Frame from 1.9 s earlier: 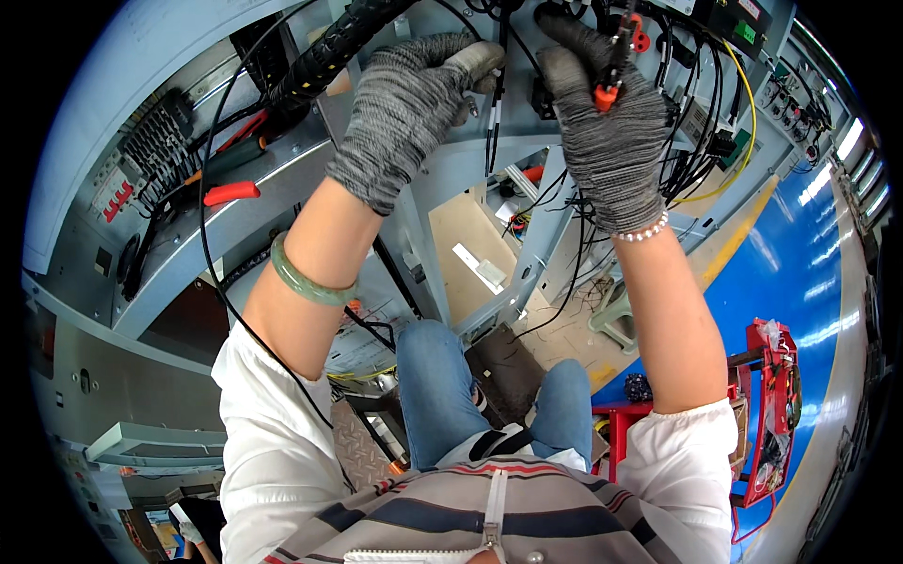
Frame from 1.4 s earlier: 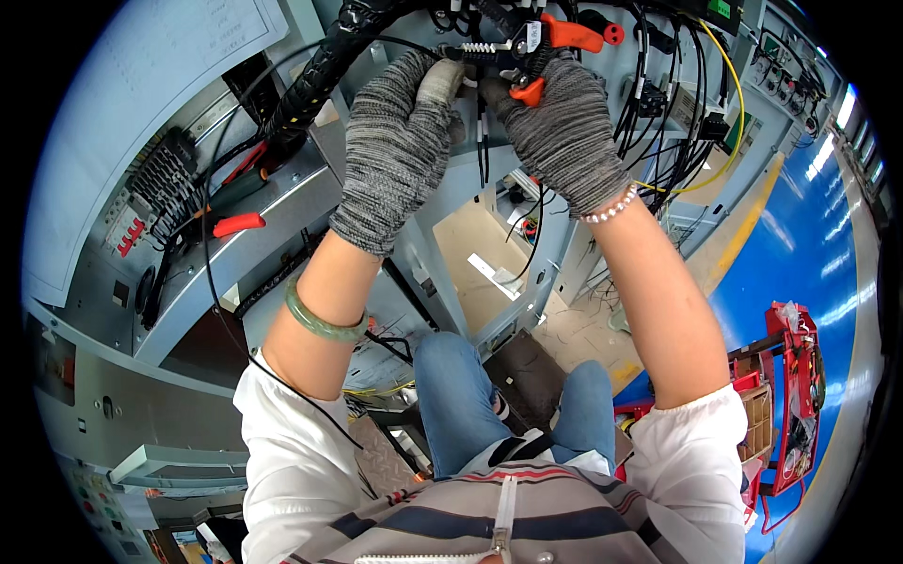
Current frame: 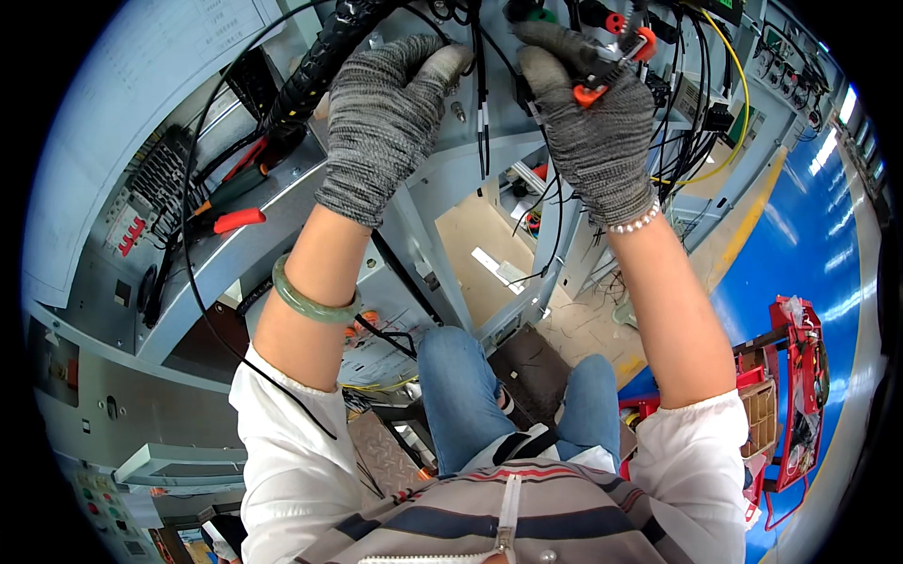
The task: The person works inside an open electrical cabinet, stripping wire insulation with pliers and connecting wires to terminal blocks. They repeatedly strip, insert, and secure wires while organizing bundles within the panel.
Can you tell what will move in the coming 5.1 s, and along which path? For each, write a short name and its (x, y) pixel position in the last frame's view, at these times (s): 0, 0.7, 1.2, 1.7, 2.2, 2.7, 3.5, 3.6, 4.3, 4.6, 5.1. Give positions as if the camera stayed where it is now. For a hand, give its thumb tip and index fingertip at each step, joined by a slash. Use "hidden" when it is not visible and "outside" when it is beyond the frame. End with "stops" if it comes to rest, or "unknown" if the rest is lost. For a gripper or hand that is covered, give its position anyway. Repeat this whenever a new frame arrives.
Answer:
orange-handled wire stripper: (615, 59) (560, 20) (559, 23) (569, 30) (634, 38) (696, 179) (617, 177) (599, 145) (517, 86) (519, 86) (530, 83)
long black wire: (192, 155) (289, 192) (292, 211) (254, 208) (325, 196) (336, 183) (326, 188) (313, 214) (476, 254) (481, 260) (491, 254)
thin black wire: (560, 226) (581, 234) stops
left hand: (467, 55)/(451, 60) (472, 68)/(452, 65) (469, 63)/(464, 68) (468, 60)/(465, 62) (461, 60)/(466, 61) (446, 54)/(458, 67) (450, 65)/(464, 76) (463, 66)/(476, 77) (479, 84)/(485, 78) stops
right hand: (515, 58)/(514, 36) (460, 55)/(491, 38) (454, 48)/(477, 40) (456, 41)/(475, 30) (541, 43)/(542, 31) (640, 177)/(654, 124) (599, 198)/(610, 151) (593, 172)/(610, 125) (542, 119)/(554, 70) (532, 123)/(551, 74) (545, 121)/(559, 67)

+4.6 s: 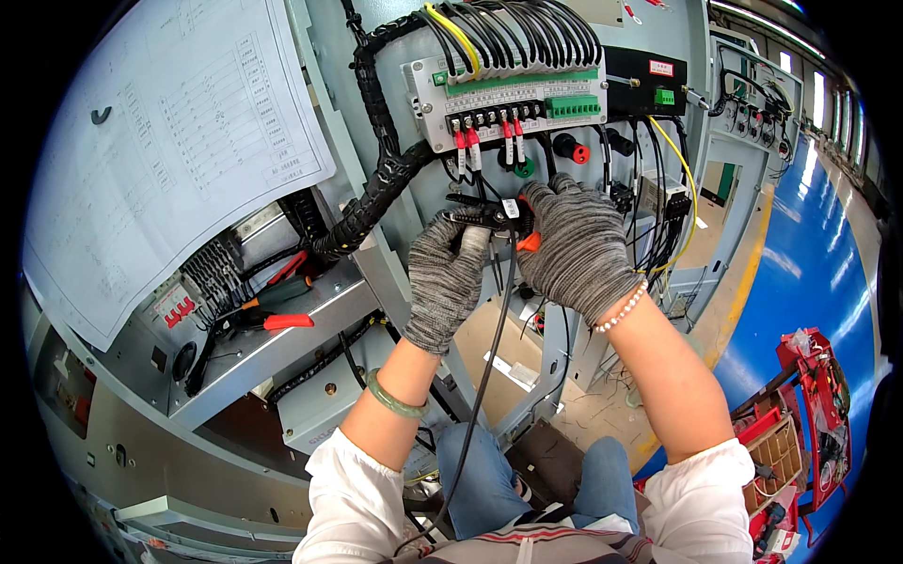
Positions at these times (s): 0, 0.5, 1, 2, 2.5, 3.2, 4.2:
orange-handled wire stripper: (512, 219) (520, 215) (515, 204) (661, 255) (634, 227) (584, 190) (560, 191)
long black wire: (491, 360) (499, 355) (446, 397) (319, 482) (269, 284) (255, 285) (272, 254)
thin black wire: (567, 345) (567, 345) (567, 345) (567, 345) (567, 345) (562, 331) (537, 344)
left hand: (484, 225)/(487, 216) (485, 222)/(491, 214) (539, 267)/(540, 228) (455, 224)/(488, 249) (498, 234)/(505, 232) (503, 236)/(498, 224) (490, 243)/(496, 244)
right hand: (524, 248)/(536, 204) (534, 246)/(542, 197) (540, 235)/(543, 193) (644, 252)/(627, 263) (608, 229)/(591, 242) (538, 223)/(544, 194) (511, 229)/(518, 219)

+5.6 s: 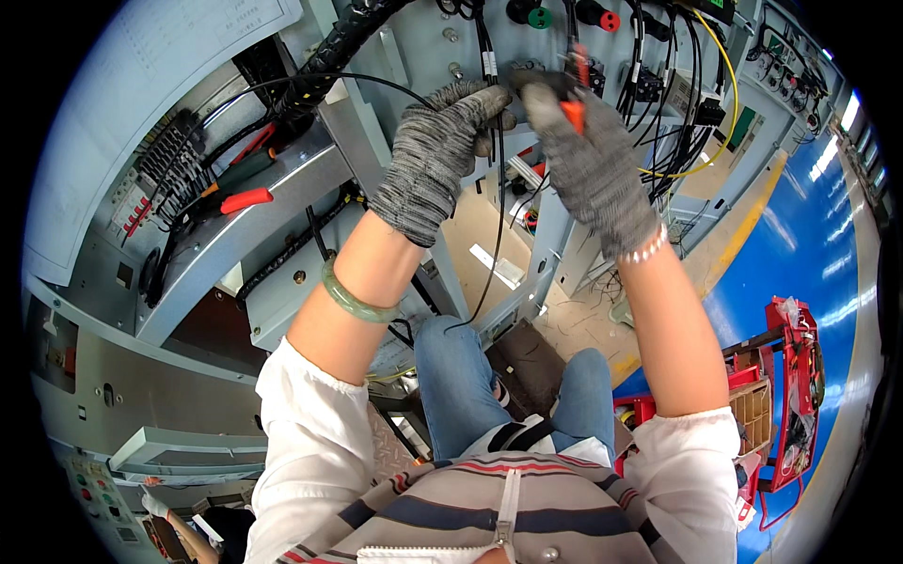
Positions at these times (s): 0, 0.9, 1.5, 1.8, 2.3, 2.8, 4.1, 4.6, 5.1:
orange-handled wire stripper: (576, 85) (604, 126) (561, 98) (554, 97) (569, 97) (564, 99) (605, 326) (596, 340) (598, 333)
long black wire: (268, 85) (271, 90) (272, 84) (267, 88) (384, 56) (380, 57) (366, 254) (539, 310) (491, 390)
thin black wire: (499, 233) (512, 251) (527, 247) (520, 248) (528, 248) (527, 245) (569, 343) (564, 290) (511, 379)
left hand: (500, 97)/(504, 103) (511, 87)/(515, 108) (507, 89)/(512, 97) (504, 90)/(511, 95) (507, 91)/(512, 98) (497, 80)/(510, 95) (537, 331)/(542, 319) (552, 414)/(547, 416) (464, 430)/(450, 435)
right hand: (535, 115)/(535, 105) (626, 145)/(606, 115) (597, 130)/(579, 105) (591, 123)/(569, 93) (592, 126)/(568, 91) (593, 127)/(569, 97) (571, 350)/(567, 305) (568, 379)/(558, 333) (566, 368)/(561, 325)

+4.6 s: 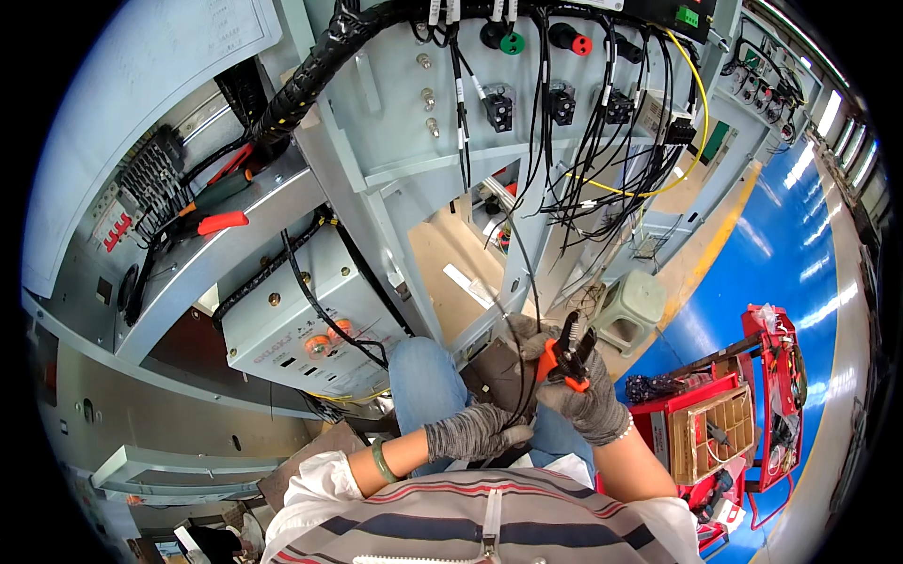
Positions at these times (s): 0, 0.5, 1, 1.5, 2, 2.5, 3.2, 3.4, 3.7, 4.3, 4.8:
orange-handled wire stripper: (567, 360) (566, 353) (503, 353) (508, 341) (499, 368) (502, 387) (524, 366) (577, 338) (592, 328) (598, 337) (596, 321)
long black wire: (511, 331) (466, 410) (450, 383) (438, 383) (300, 437) hidden hidden hidden hidden hidden hidden
thin black wire: (536, 310) (484, 398) (465, 372) (460, 380) (301, 451) hidden hidden hidden hidden hidden hidden
left hand: (527, 432)/(523, 434) (440, 450)/(427, 456) (430, 408)/(439, 410) (413, 415)/(420, 419) (311, 473)/(317, 476) (346, 468)/(337, 457) (515, 388)/(517, 359) (500, 342)/(500, 318) (494, 215)/(496, 184) (518, 224)/(505, 194) (519, 251)/(498, 213)
right hand: (540, 398)/(529, 354) (538, 388)/(533, 345) (483, 374)/(493, 331) (496, 365)/(493, 316) (493, 392)/(484, 364) (498, 408)/(488, 384) (496, 397)/(505, 358) (534, 357)/(540, 333) (553, 346)/(561, 320) (557, 365)/(565, 333) (562, 351)/(562, 317)

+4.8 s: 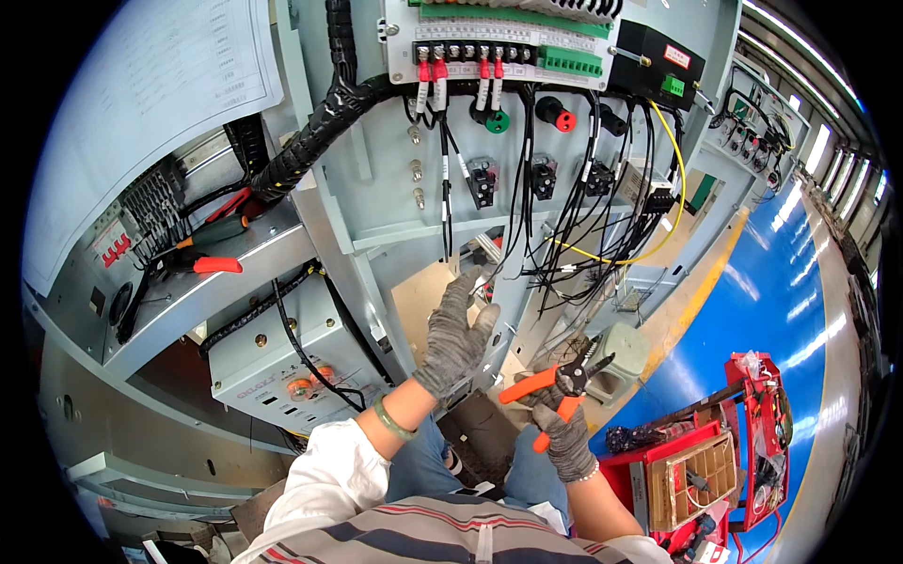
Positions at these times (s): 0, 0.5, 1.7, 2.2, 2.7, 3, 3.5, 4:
orange-handled wire stripper: (567, 384) (490, 393) (255, 335) stops
bundle of black cable ties: (131, 307) (131, 307) (131, 307) (132, 316) (136, 313) (132, 332) (136, 313) (140, 297)
left hand: (495, 315)/(477, 277) (426, 406)/(415, 363) (150, 380)/(133, 364) (131, 337)/(115, 322) (137, 335)/(123, 318) (139, 340)/(126, 323) (132, 345)/(120, 326) (134, 344)/(113, 319)
right hand: (533, 411)/(535, 378) (488, 424)/(486, 412) (284, 345)/(264, 321) (268, 377)/(256, 355) (166, 334)/(163, 315) (139, 329)/(136, 311) (136, 337)/(132, 328) (135, 402)/(124, 378)

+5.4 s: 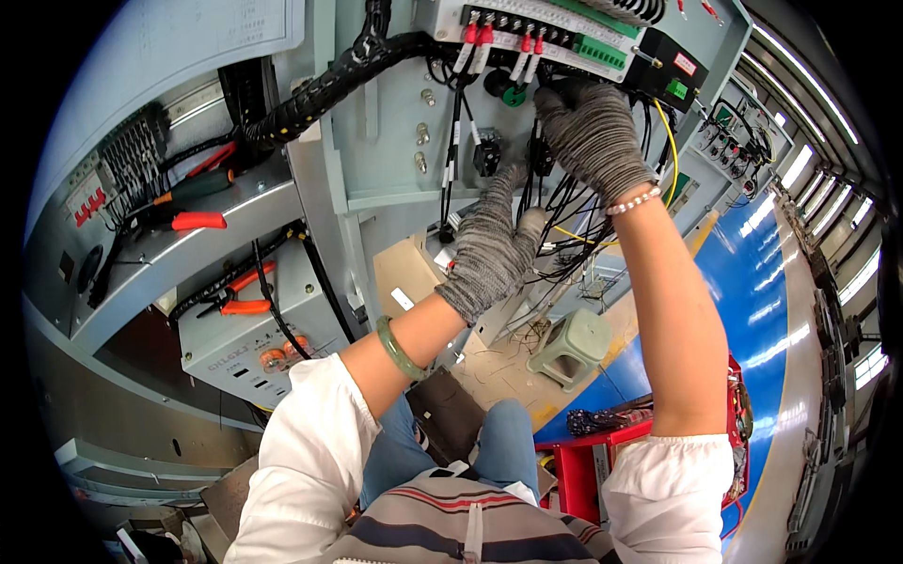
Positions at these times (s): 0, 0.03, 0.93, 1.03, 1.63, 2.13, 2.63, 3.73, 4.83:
left hand: (532, 208)/(514, 168) (531, 205)/(514, 167) (529, 188)/(525, 167) (530, 188)/(525, 173) (533, 185)/(525, 177) (524, 204)/(521, 177) (529, 198)/(518, 172) (531, 196)/(516, 171) (530, 210)/(514, 170)
right hand: (539, 94)/(553, 94) (540, 93)/(552, 95) (536, 106)/(549, 99) (533, 105)/(549, 101) (528, 113)/(542, 109) (583, 135)/(571, 113) (530, 95)/(549, 100) (531, 101)/(547, 107) (543, 157)/(554, 136)

